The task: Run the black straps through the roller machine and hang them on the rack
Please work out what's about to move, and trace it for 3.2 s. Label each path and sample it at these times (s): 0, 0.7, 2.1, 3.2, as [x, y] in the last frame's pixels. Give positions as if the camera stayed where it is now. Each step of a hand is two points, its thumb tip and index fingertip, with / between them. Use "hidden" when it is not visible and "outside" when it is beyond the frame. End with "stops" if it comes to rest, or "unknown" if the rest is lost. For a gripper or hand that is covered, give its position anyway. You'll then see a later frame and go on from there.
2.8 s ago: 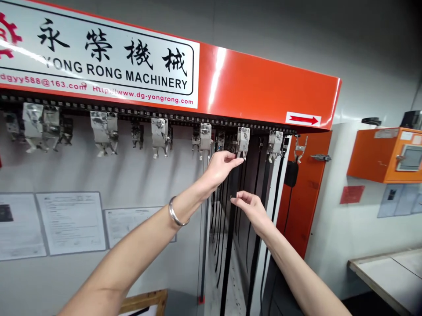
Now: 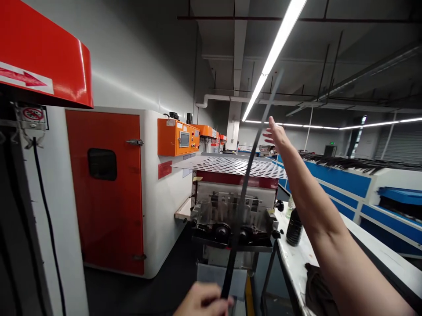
black strap: hidden [229, 210] [239, 170] [239, 186]
right hand: [274, 117]/[266, 124] [229, 223]/[236, 229] [239, 191]/[241, 193] [232, 271]/[233, 272]

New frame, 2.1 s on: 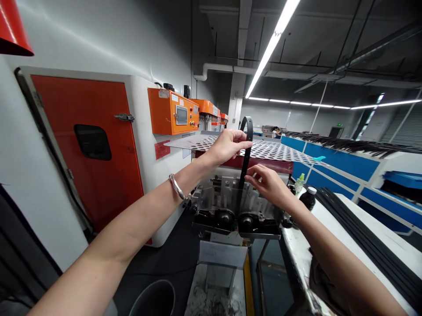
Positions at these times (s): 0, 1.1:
black strap: [248, 151] [243, 169]
left hand: [255, 145]/[249, 148] [209, 310]/[211, 308]
right hand: [246, 177]/[249, 178] [234, 254]/[235, 254]

